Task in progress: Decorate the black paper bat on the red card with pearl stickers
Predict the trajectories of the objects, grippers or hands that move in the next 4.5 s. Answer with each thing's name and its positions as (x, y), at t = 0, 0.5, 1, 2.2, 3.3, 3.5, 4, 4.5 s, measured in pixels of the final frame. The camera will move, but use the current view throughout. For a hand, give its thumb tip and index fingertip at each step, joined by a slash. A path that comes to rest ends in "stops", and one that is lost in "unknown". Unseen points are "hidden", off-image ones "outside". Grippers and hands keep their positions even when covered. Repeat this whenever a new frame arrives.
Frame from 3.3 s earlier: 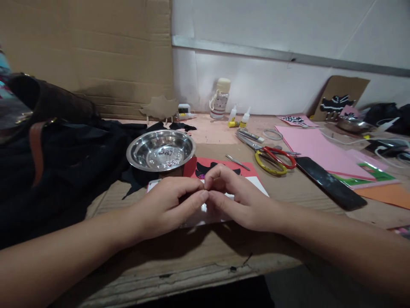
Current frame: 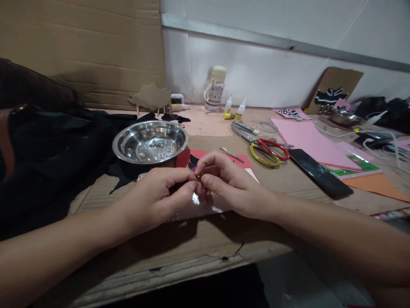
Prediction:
small pearl sticker: (198, 178) (193, 179) (199, 171) (202, 206) (204, 206) (206, 196) hidden hidden
left hand: (196, 183)/(195, 199) (194, 186)/(193, 201) (197, 176)/(200, 191) (195, 200)/(192, 196) (195, 200)/(190, 198) (195, 197)/(193, 194) (203, 180)/(208, 174) (198, 153)/(217, 170)
right hand: (198, 178)/(199, 177) (196, 189)/(196, 181) (197, 171)/(197, 171) (206, 201)/(206, 208) (210, 203)/(211, 215) (209, 195)/(205, 202) (206, 184)/(203, 174) (184, 195)/(182, 192)

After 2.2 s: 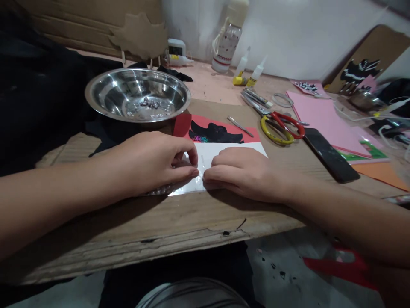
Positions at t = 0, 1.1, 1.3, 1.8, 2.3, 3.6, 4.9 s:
small pearl sticker: (204, 180) (206, 180) (209, 169) hidden hidden (209, 152) (212, 150)
left hand: (195, 172)/(191, 168) (195, 172)/(190, 170) (196, 169)/(193, 166) (209, 149)/(214, 143) (206, 113)/(229, 138) (220, 153)/(211, 141) (217, 155)/(206, 158)
right hand: (209, 175)/(207, 182) (213, 177)/(212, 189) (214, 169)/(208, 175) (214, 154)/(211, 141) (185, 165)/(181, 161) (212, 152)/(209, 157) (216, 150)/(212, 151)

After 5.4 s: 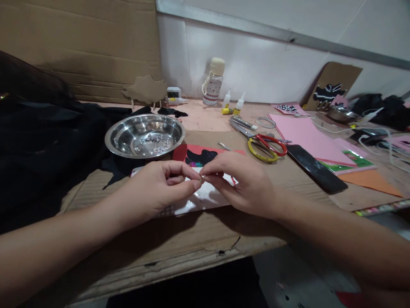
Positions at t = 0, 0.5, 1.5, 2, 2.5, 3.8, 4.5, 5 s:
small pearl sticker: (202, 177) (199, 175) (203, 167) (201, 171) (200, 174) (202, 177) (199, 179) (201, 177)
left hand: (206, 187)/(196, 187) (205, 182)/(202, 182) (204, 173)/(203, 169) (207, 177)/(202, 178) (206, 179)/(195, 184) (204, 184)/(202, 188) (200, 186)/(201, 189) (204, 180)/(205, 187)
right hand: (205, 178)/(200, 179) (201, 178)/(199, 175) (205, 168)/(204, 171) (200, 172)/(203, 171) (200, 176)/(204, 173) (198, 178)/(203, 174) (198, 182)/(202, 177) (200, 178)/(205, 176)

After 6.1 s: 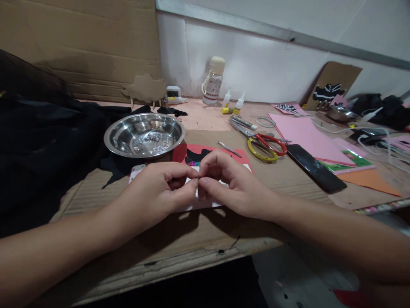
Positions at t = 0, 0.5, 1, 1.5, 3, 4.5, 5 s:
left hand: (200, 181)/(201, 194) (205, 184)/(206, 189) (203, 186)/(206, 193) (200, 186)/(205, 195) (201, 180)/(198, 195) (196, 171)/(196, 181) (194, 173)/(189, 178)

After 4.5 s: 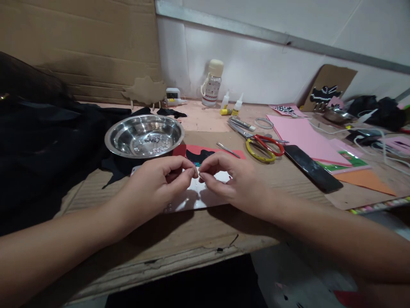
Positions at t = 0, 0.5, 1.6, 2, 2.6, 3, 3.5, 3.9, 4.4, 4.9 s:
small pearl sticker: (199, 174) (198, 178) (198, 191) (197, 196) (199, 199) (200, 179) (201, 168) (202, 167) (199, 175) (197, 178)
left hand: (194, 171)/(195, 181) (193, 173)/(188, 179) (187, 194)/(178, 195) (187, 194)/(178, 195) (187, 194)/(178, 196) (189, 151)/(191, 164) (178, 138)/(195, 152) (201, 170)/(202, 168) (199, 179)/(199, 182) (197, 183)/(194, 187)
right hand: (200, 176)/(198, 175) (203, 180)/(195, 182) (199, 195)/(201, 200) (204, 196)/(205, 204) (204, 200)/(203, 207) (204, 182)/(197, 183) (203, 170)/(198, 170) (203, 168)/(199, 172) (196, 178)/(201, 175) (198, 180)/(200, 177)

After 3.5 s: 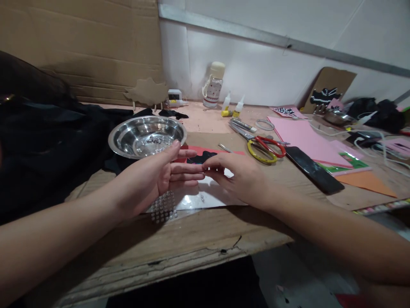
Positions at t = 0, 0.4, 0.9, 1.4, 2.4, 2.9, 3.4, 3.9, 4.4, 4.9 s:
small pearl sticker: (204, 169) (205, 168) (202, 176) (201, 179) stops
left hand: (182, 139)/(198, 153) (205, 171)/(205, 169) (203, 180)/(203, 183) (201, 184)/(197, 188) (199, 180)/(203, 188) (199, 181)/(202, 194) (198, 180)/(198, 194) (199, 183)/(207, 190) (199, 183)/(207, 188) (199, 182)/(204, 192)
right hand: (206, 171)/(201, 171) (207, 169)/(202, 173) (200, 179)/(205, 176) (202, 181)/(204, 178) (202, 182)/(206, 179) (203, 182)/(205, 180) (198, 186)/(207, 181) (202, 184)/(209, 179) (202, 183)/(207, 181) (201, 188)/(205, 182)

